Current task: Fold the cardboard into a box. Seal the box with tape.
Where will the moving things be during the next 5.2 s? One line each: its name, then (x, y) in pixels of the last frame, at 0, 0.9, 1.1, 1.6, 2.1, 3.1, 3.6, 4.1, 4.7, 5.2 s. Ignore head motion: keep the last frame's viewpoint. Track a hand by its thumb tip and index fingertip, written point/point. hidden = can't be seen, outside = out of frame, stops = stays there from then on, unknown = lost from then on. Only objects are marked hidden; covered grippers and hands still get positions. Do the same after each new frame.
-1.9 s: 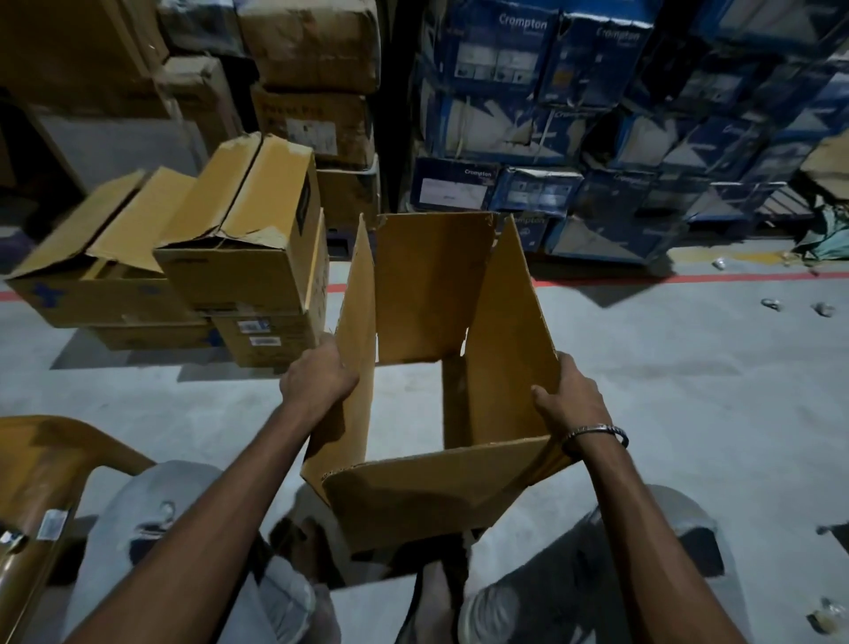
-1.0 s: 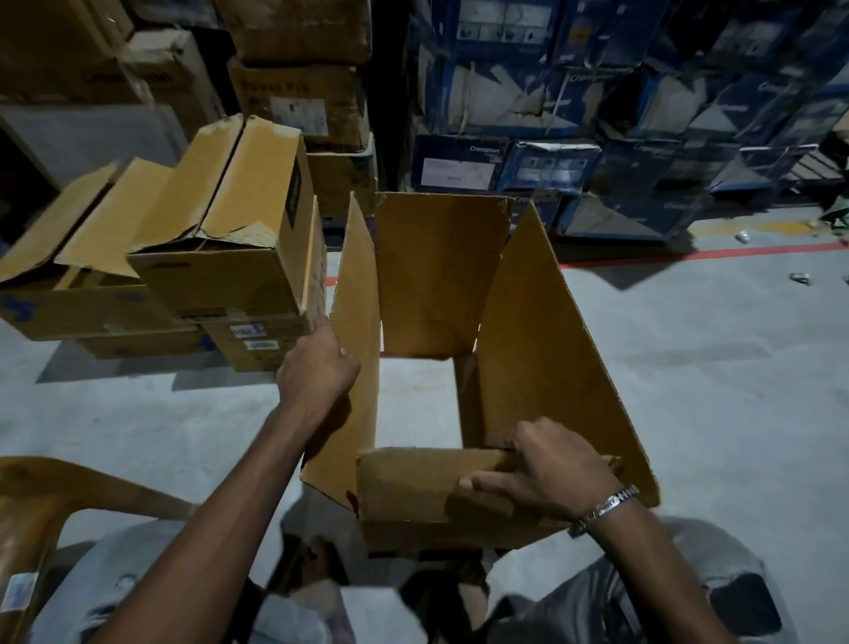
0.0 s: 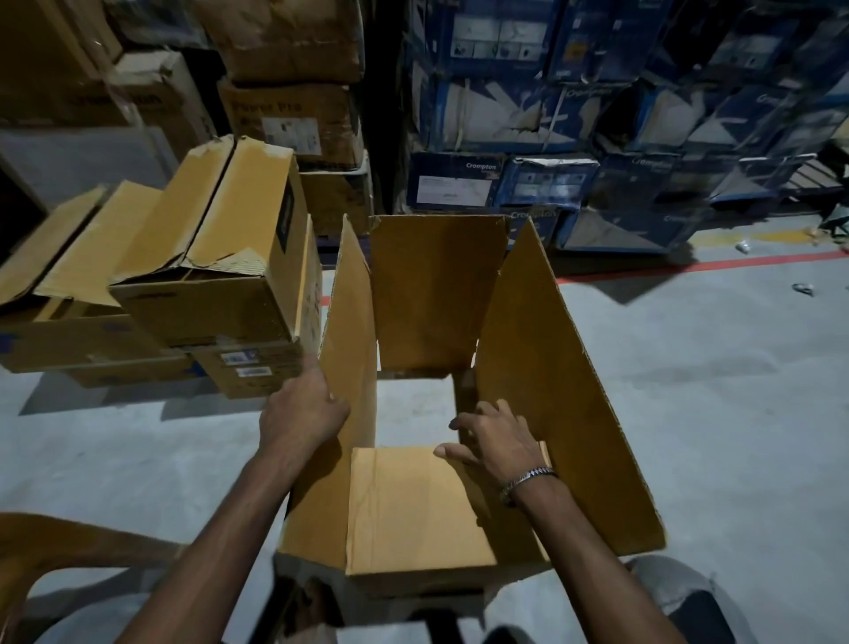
brown cardboard box: (451, 412) (448, 410) (450, 409) (477, 411) (483, 421) (451, 424) (454, 453) (455, 451) (457, 443) (457, 443)
left hand: (339, 395)/(317, 362) (363, 466)/(344, 368) (362, 455)/(347, 364) (453, 429)/(436, 375) (444, 450)/(443, 374) (437, 465)/(360, 407) (456, 531)/(376, 441) (457, 535)/(378, 437) (141, 527)/(69, 458) outside
right hand: (436, 445)/(451, 423) (441, 276)/(442, 211) (438, 275)/(451, 212) (419, 334)/(436, 314) (548, 400)/(594, 373) (476, 449)/(528, 428) (481, 478)/(551, 440) (480, 482)/(552, 444) (161, 467)/(241, 380) outside

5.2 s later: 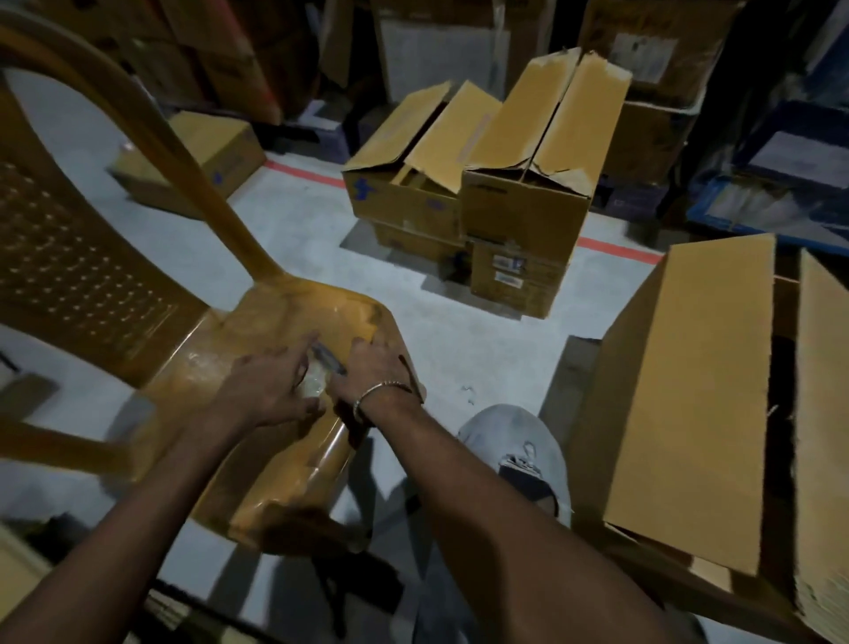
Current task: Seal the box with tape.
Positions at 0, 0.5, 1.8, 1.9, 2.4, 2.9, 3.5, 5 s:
roll of clear tape: (305, 378) (300, 362) (823, 430) (833, 436) outside (842, 457) (848, 470) (847, 451)
utility knife: (332, 363) (351, 364) (801, 426) (786, 429) (824, 419) (816, 414) (820, 418) (812, 391)
left hand: (322, 403)/(314, 332) (328, 379)/(337, 377) (775, 427)/(775, 406) (780, 425)/(773, 406) (814, 463)/(802, 442) (818, 459)/(800, 414) (820, 473)/(775, 398) (837, 479)/(796, 424)
right hand: (337, 376)/(356, 358) (341, 358)/(366, 358) (793, 442)/(804, 453) (780, 444)/(790, 453) (814, 424)/(819, 450) (796, 430)/(782, 430) (799, 433)/(787, 437) (781, 408)/(787, 415)

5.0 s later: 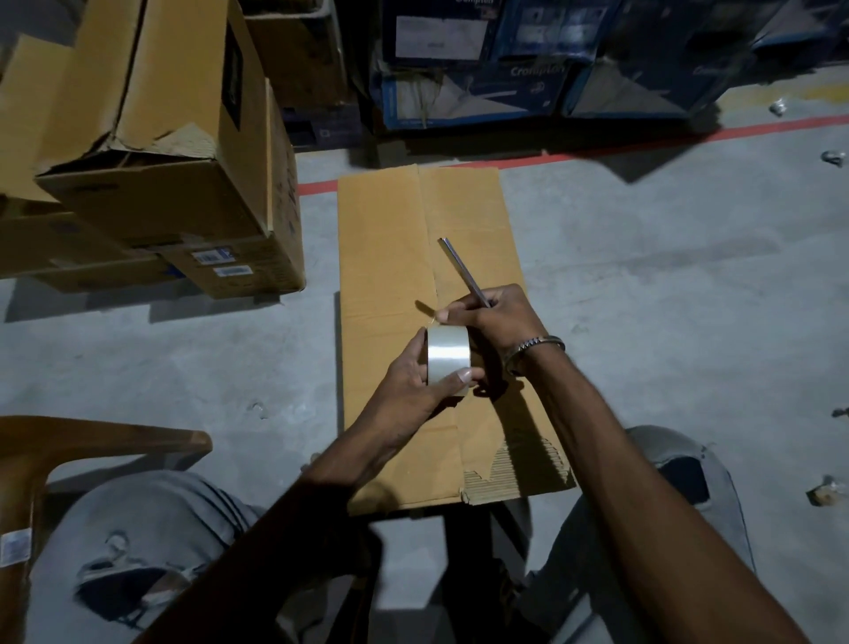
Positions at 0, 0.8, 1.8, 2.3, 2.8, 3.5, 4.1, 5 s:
roll of clear tape: (448, 359) (438, 289) (444, 287) (447, 290) (444, 292) (442, 285) (445, 284) (451, 346)
utility knife: (468, 279) (438, 162) (418, 113) (406, 144) (412, 145) (419, 155) (438, 210) (434, 211)
left hand: (477, 370)/(451, 325) (457, 290)/(445, 280) (460, 297)/(451, 286) (465, 295)/(453, 294) (460, 303)/(452, 299) (459, 293)/(454, 288) (455, 295)/(448, 290) (464, 345)/(458, 351)
right hand: (438, 316)/(449, 317) (420, 202)/(426, 202) (412, 150)/(418, 145) (414, 168)/(422, 164) (420, 161)/(432, 153) (411, 198)/(444, 167) (434, 256)/(464, 223) (425, 257)/(456, 222)

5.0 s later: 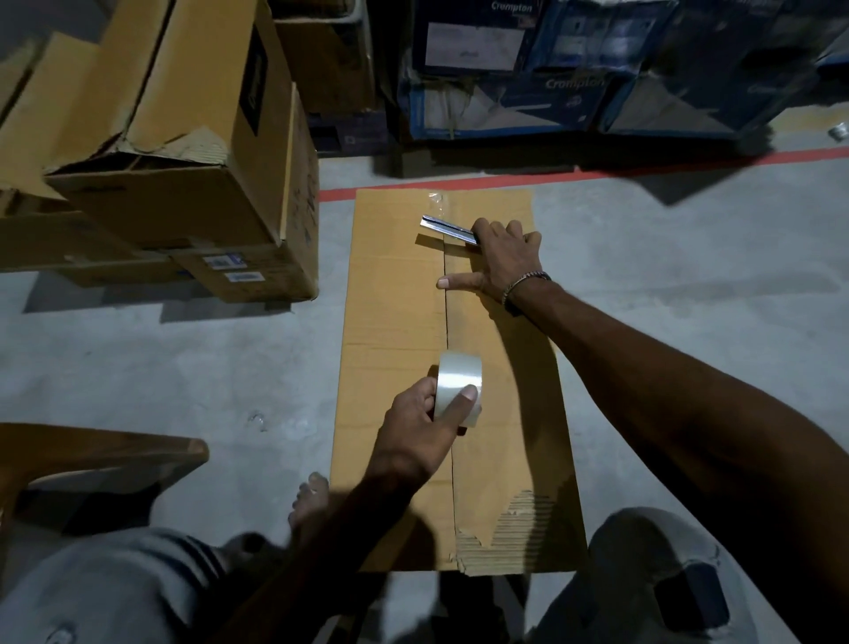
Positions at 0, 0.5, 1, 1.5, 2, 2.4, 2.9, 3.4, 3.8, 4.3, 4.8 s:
brown cardboard box: (451, 378) (453, 379) (453, 385) (457, 398) (461, 418) (465, 421) (461, 426) (462, 443) (458, 416) (453, 416) (448, 421)
roll of clear tape: (459, 388) (461, 403) (455, 478) (463, 539) (467, 592) outside outside (473, 630) (448, 576) (437, 594) (440, 589)
utility knife: (452, 231) (454, 279) (459, 291) (459, 351) (461, 367) (466, 362) (463, 374) (464, 455) (472, 437) (475, 438) (477, 444)
left hand: (473, 390)/(467, 392) (484, 398)/(478, 399) (485, 482)/(475, 490) (484, 537)/(488, 543) (485, 581)/(490, 590) (481, 635)/outside (487, 640)/outside (479, 595)/(484, 591) (451, 553)/(452, 543) (442, 554)/(441, 580) (440, 562)/(427, 563)
right hand: (439, 281)/(476, 243) (445, 339)/(481, 287) (443, 354)/(486, 304) (444, 426)/(487, 360) (445, 447)/(490, 374) (449, 446)/(491, 370) (448, 443)/(493, 378) (451, 542)/(497, 436) (452, 534)/(502, 421) (447, 537)/(501, 420) (446, 543)/(502, 432)

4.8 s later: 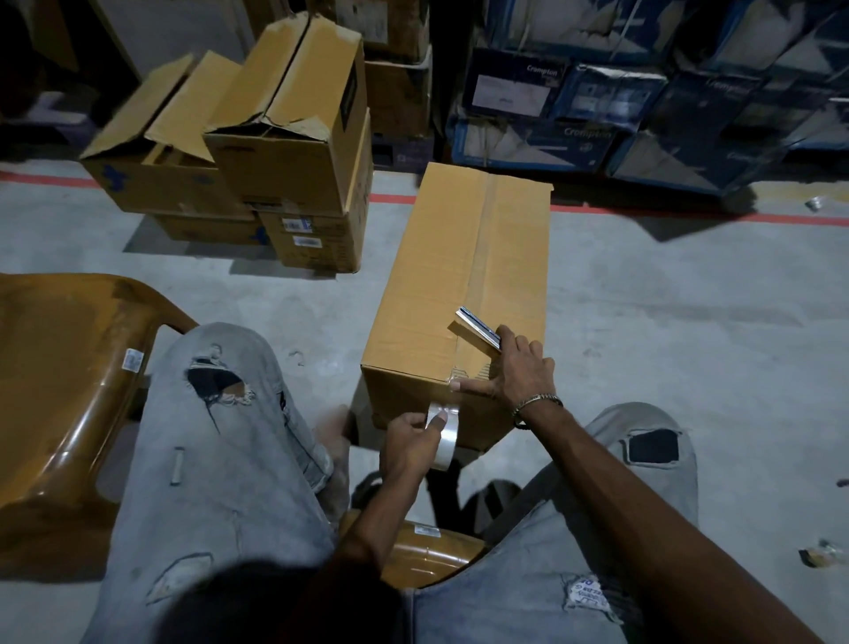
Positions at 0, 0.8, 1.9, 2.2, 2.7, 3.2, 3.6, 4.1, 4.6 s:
roll of clear tape: (442, 436) (431, 461) stops
utility knife: (482, 329) (516, 331) (490, 388) (484, 394) (473, 403) (476, 417) (480, 414) stops
right hand: (453, 386)/(500, 333) (485, 363)/(493, 360) (505, 390)/(480, 416) (493, 414)/(488, 415) (482, 417)/(497, 425) (479, 425)/(509, 421) (480, 419)/(494, 412) (484, 419)/(499, 412) (485, 421)/(505, 414)

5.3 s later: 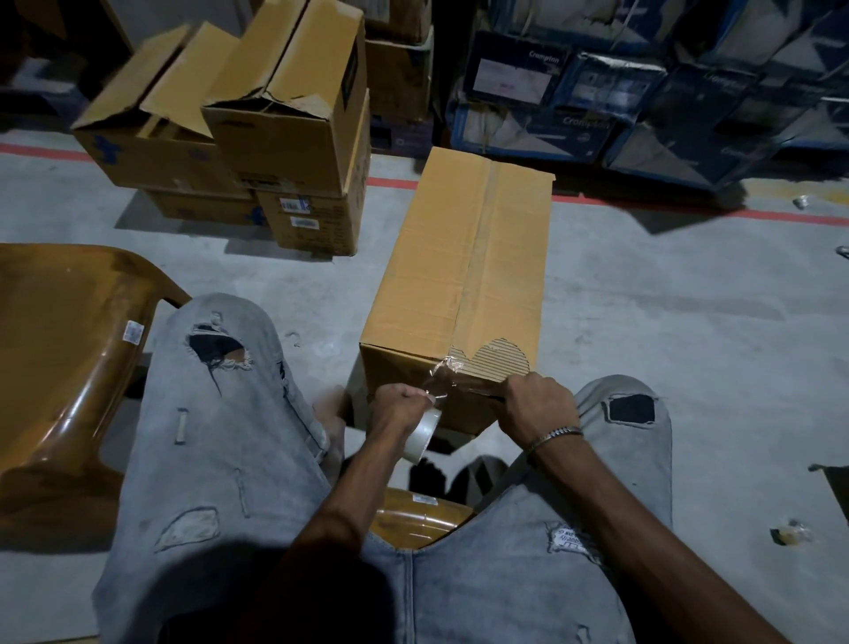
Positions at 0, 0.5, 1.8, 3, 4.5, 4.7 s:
roll of clear tape: (421, 433) (424, 440) (418, 454) (421, 375) (446, 360) (414, 339)
utility knife: (480, 385) (472, 389) (461, 324) (506, 341) (541, 344) (554, 340)
left hand: (438, 398)/(431, 401) (437, 405)/(432, 407) (436, 422)/(433, 425) (457, 371)/(454, 359) (472, 373)/(454, 363) (438, 353)/(411, 342)
right hand: (497, 392)/(515, 391) (472, 393)/(490, 391) (438, 356)/(475, 340) (464, 354)/(494, 366) (501, 376)/(506, 378) (520, 372)/(521, 376)

